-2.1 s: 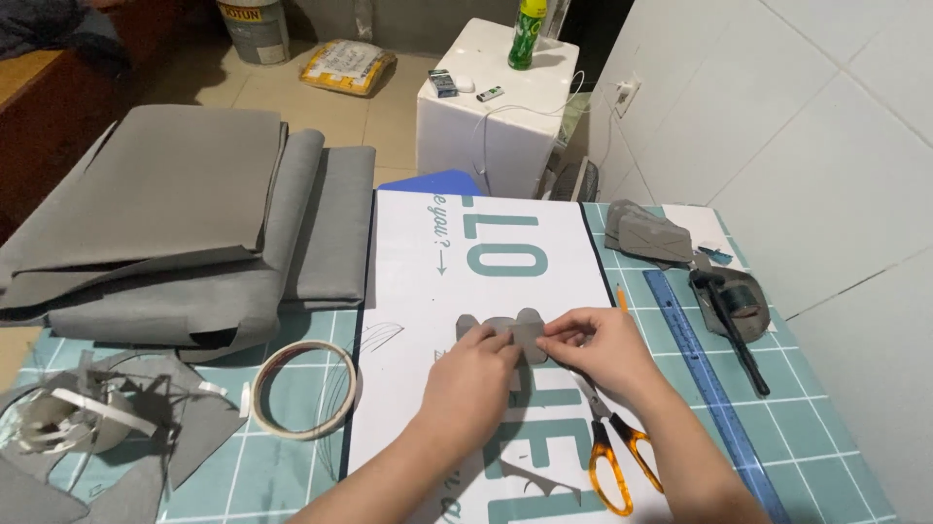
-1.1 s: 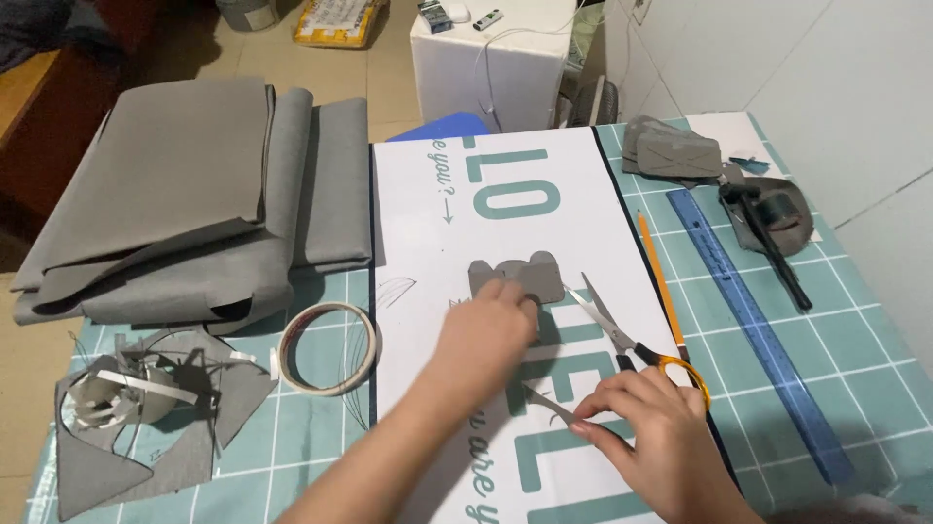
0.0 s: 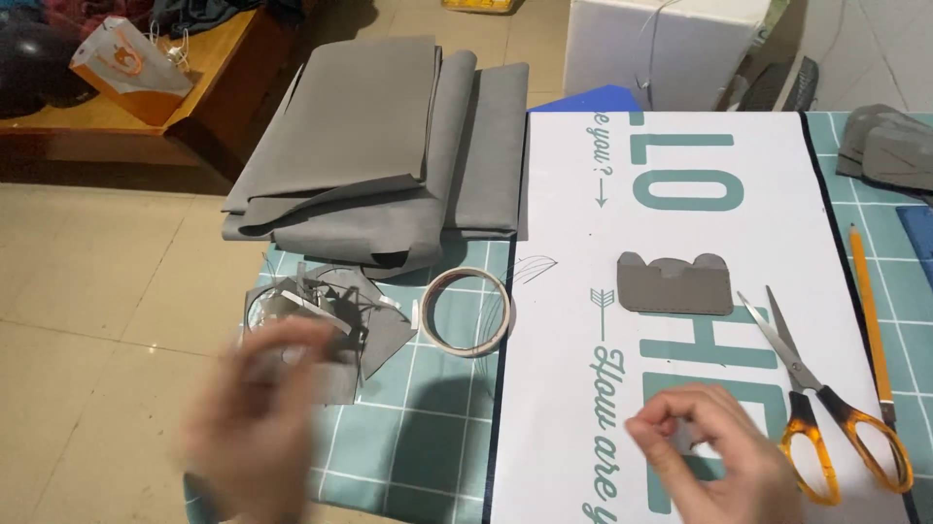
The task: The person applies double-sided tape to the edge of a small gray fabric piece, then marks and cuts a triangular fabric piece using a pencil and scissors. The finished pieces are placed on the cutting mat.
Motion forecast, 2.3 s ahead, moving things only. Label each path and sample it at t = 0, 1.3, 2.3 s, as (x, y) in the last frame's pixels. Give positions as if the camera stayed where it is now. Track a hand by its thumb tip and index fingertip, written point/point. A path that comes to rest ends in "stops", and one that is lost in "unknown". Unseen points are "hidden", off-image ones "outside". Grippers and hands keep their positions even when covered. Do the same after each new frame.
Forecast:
left hand: (308, 347)/(311, 336) (316, 359)/(307, 275) (534, 398)/(560, 375)
right hand: (637, 421)/(638, 431) (642, 452)/(704, 365) (577, 411)/(631, 337)

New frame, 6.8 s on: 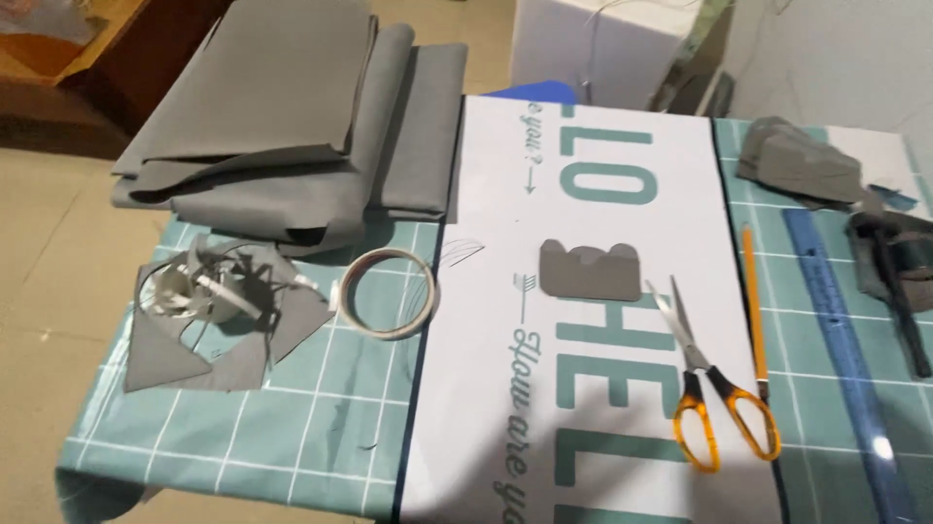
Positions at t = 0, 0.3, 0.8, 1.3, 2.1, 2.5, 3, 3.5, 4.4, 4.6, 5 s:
orange-handled scissors: (701, 373) (701, 373) (701, 373) (701, 373) (701, 373) (722, 387) (549, 405) (272, 421) (284, 418) (348, 448) (629, 240)
gray fabric offcut with cutout: (156, 346) (156, 346) (129, 338) outside (132, 365) (138, 359) (151, 366) (158, 387) (167, 392) hidden hidden
triangular gray fabric piece: hidden hidden hidden hidden hidden hidden hidden hidden hidden (129, 416) (481, 271)

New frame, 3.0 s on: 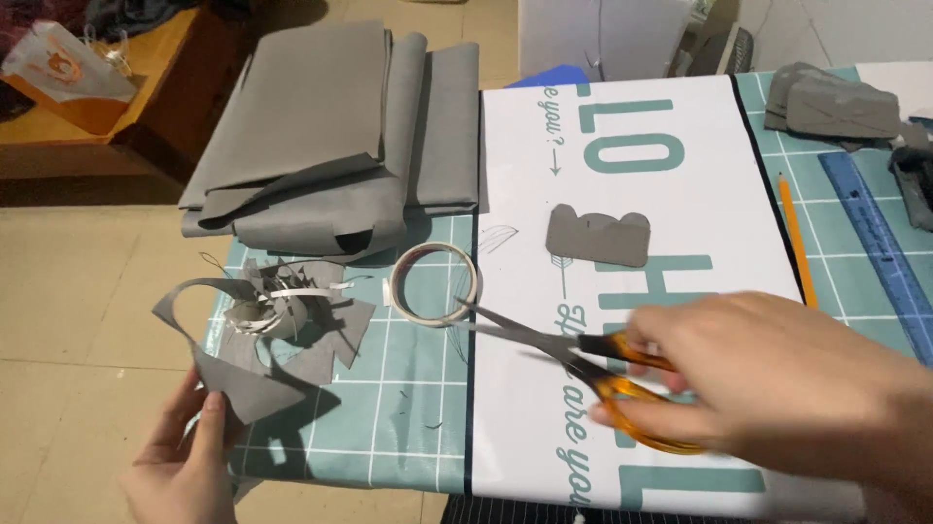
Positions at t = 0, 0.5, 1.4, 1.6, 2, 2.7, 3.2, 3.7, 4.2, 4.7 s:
orange-handled scissors: (583, 361) (340, 396) (348, 397) (406, 417) (645, 206) (743, 290) (748, 286) (747, 278) stops
orange pencil: (797, 245) (797, 245) (797, 245) (797, 245) (797, 245) (797, 245) (797, 245) (797, 245) (891, 224) (844, 253)
gray fabric offcut with cutout: (233, 364) (242, 379) (248, 386) hidden hidden hidden hidden hidden hidden hidden
triangular gray fabric piece: hidden hidden hidden (220, 408) (505, 242) (616, 233) (645, 316) (647, 297) stops
left hand: (218, 398)/(203, 371) (215, 392)/(179, 369) (226, 391)/(185, 377) (187, 407)/(164, 374) (467, 247)/(458, 225) (580, 238)/(563, 238) (621, 334)/(605, 318) (651, 334)/(633, 266) (662, 343)/(651, 255) (575, 310)/(610, 273)
right hand: (597, 410)/(687, 394) (321, 434)/(417, 396) (320, 417)/(420, 431) (399, 446)/(483, 459) (628, 231)/(651, 220) (712, 315)/(709, 326) (754, 312)/(810, 352) (806, 260)/(847, 240) (895, 247)/(893, 249) outside/(918, 284)

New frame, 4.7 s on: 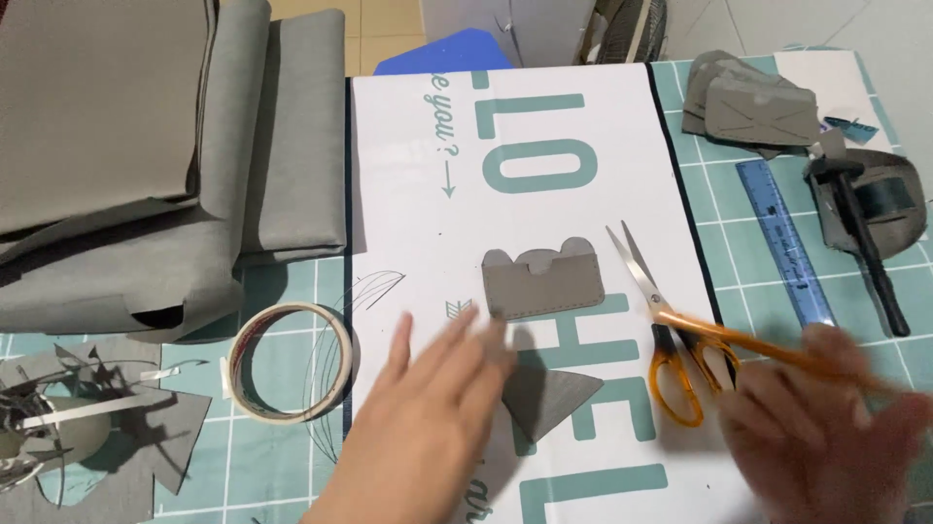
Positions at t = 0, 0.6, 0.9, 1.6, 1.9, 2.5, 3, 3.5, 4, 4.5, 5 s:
orange pencil: (780, 354) (671, 391) (644, 391) (598, 417) (589, 416) (585, 410) (583, 409) (632, 366) (610, 378) (596, 386) (591, 390)
triangular gray fabric piece: (545, 397) (522, 372) (514, 370) (512, 372) (513, 371) (512, 369) (510, 369) (506, 358) (503, 368) (497, 369) (488, 364)
left hand: (469, 401)/(509, 348) (529, 438)/(541, 414) (541, 439)/(534, 414) (546, 429)/(530, 415) (543, 437)/(532, 415) (542, 429)/(530, 412) (541, 429)/(531, 415) (524, 437)/(542, 399) (527, 445)/(536, 412) (527, 450)/(536, 414) (526, 442)/(534, 408)
right hand: (921, 408)/(852, 375) (581, 340)/(565, 354) (538, 355)/(574, 364) (547, 366)/(585, 406) (548, 377)/(591, 401) (547, 366)/(587, 403) (544, 366)/(587, 406) (558, 336)/(567, 336) (525, 332)/(569, 376) (514, 345)/(562, 377) (509, 347)/(557, 376)

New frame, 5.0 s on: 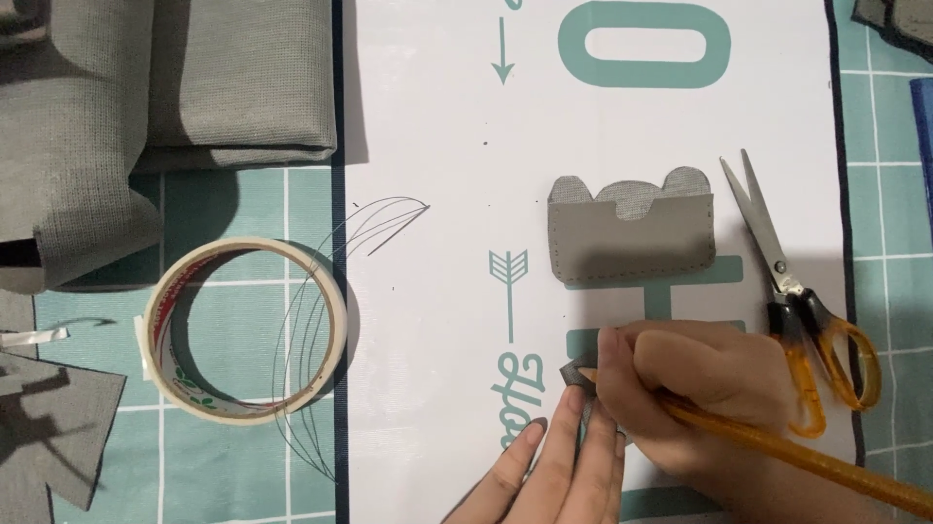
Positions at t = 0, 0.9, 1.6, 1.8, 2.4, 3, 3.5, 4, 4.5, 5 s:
orange pencil: (765, 442) (754, 439) (751, 428) (743, 427) (815, 422) (797, 417) (811, 425) (795, 412) outside outside
triangular gray fabric piece: (583, 376) (585, 380) (584, 378) (582, 380) (602, 385) (597, 382) (603, 384) (602, 381) (648, 423) (646, 472)
left hand: (616, 480)/(626, 428) (619, 497)/(626, 435) (622, 477)/(631, 436) (623, 477)/(628, 432) (623, 464)/(630, 430) (621, 472)/(632, 432) (622, 470)/(630, 433) (618, 470)/(630, 430) (618, 484)/(611, 471) (666, 508)/(612, 401)
right hand: (601, 340)/(688, 400) (612, 331)/(689, 402) (607, 336)/(690, 394) (609, 329)/(694, 396) (620, 325)/(710, 387) (618, 325)/(704, 388) (628, 318)/(702, 389) (631, 316)/(702, 381) outside outside

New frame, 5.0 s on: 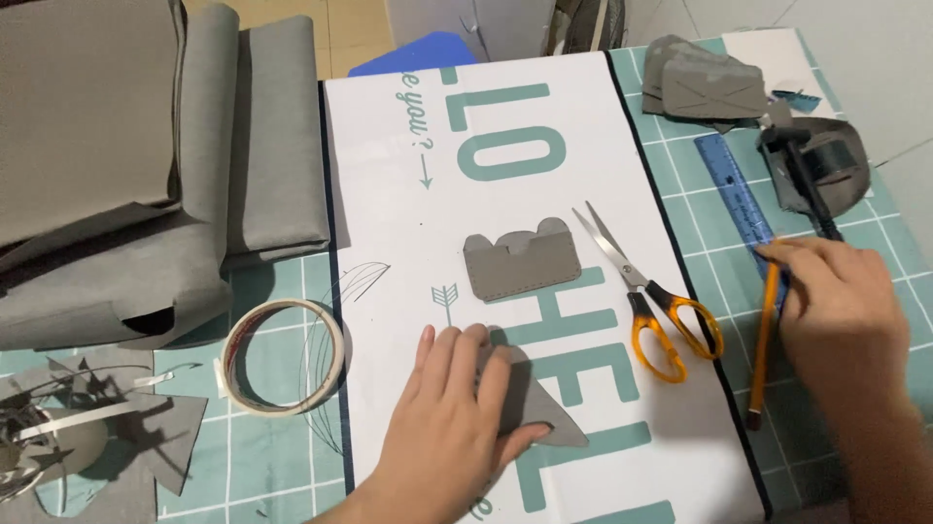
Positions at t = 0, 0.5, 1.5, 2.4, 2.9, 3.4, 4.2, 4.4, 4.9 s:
orange-handled scissors: (641, 290) (641, 290) (602, 449) (615, 460) (655, 395) (685, 341) (679, 328) stops
orange pencil: (764, 332) (751, 309) (751, 309) (751, 309) (751, 309) (751, 309) (748, 341) (786, 340) (582, 290)
triangular gray fabric piece: (535, 403) (541, 402) (526, 426) (516, 425) (507, 394) (542, 404) (518, 360) (521, 351) (504, 350)
left hand: (554, 427)/(505, 360) (545, 414)/(508, 362) (532, 378)/(522, 361) (529, 383)/(513, 362) (505, 358)/(516, 326) (527, 397)/(516, 393) (503, 416)/(513, 377) (517, 429)/(519, 385) (522, 432)/(522, 382)
right hand: (808, 270)/(768, 247) (677, 364)/(702, 328) (611, 448)/(617, 464) (608, 506)/(622, 504) (639, 465)/(633, 446) (664, 380)/(715, 429) (770, 340)/(752, 321) (780, 349)/(776, 313) (521, 293)/(538, 339)

